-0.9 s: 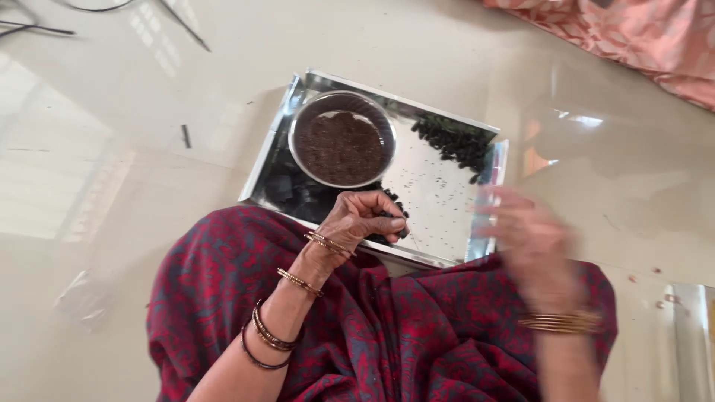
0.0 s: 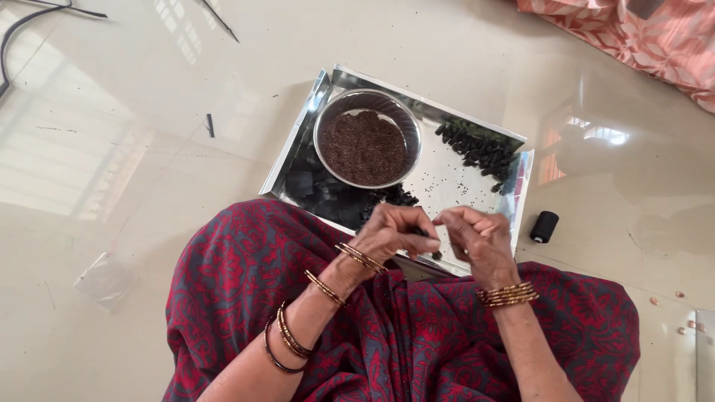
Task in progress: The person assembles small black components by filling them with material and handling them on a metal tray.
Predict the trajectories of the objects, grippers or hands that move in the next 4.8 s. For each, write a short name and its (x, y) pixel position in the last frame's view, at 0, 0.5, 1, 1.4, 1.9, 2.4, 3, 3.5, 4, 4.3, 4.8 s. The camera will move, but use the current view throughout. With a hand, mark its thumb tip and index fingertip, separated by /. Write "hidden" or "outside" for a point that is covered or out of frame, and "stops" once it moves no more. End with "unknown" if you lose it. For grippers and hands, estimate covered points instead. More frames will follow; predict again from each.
small black pouch: (430, 242) (433, 265) (422, 234) (426, 239) (422, 239) (423, 254) (399, 210) (422, 243) stops
thin black thread: hidden (451, 266) (441, 229) (449, 218) hidden hidden hidden hidden hidden hidden (433, 235)
left hand: (433, 242)/(429, 241) (435, 252)/(434, 254) (423, 225)/(421, 228) (425, 228)/(423, 230) (420, 235)/(416, 229) (422, 246)/(426, 241) (401, 205)/(400, 204) (426, 233)/(423, 232) (419, 231)/(417, 230) (421, 238)/(419, 235) (427, 243)/(425, 241)
right hand: (443, 216)/(435, 225) (457, 207)/(445, 216) (470, 214)/(459, 217) (493, 222)/(481, 198) (441, 257)/(422, 222) (463, 257)/(428, 232) (558, 249)/(560, 242) (512, 243)/(505, 249) (483, 222)/(473, 226) (429, 258)/(420, 237) (458, 228)/(442, 232)

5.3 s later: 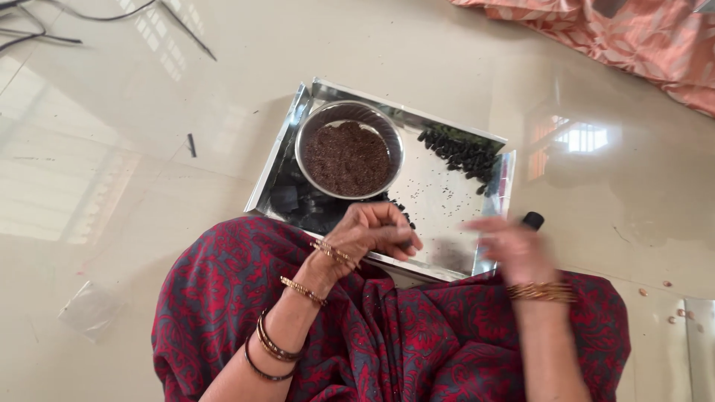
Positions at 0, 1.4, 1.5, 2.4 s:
small black pouch: (407, 240) (416, 223) (417, 224) (411, 221)
right hand: (491, 222)/(482, 225) (427, 229)/(425, 220) (426, 232)/(424, 222) (407, 233)/(411, 216)

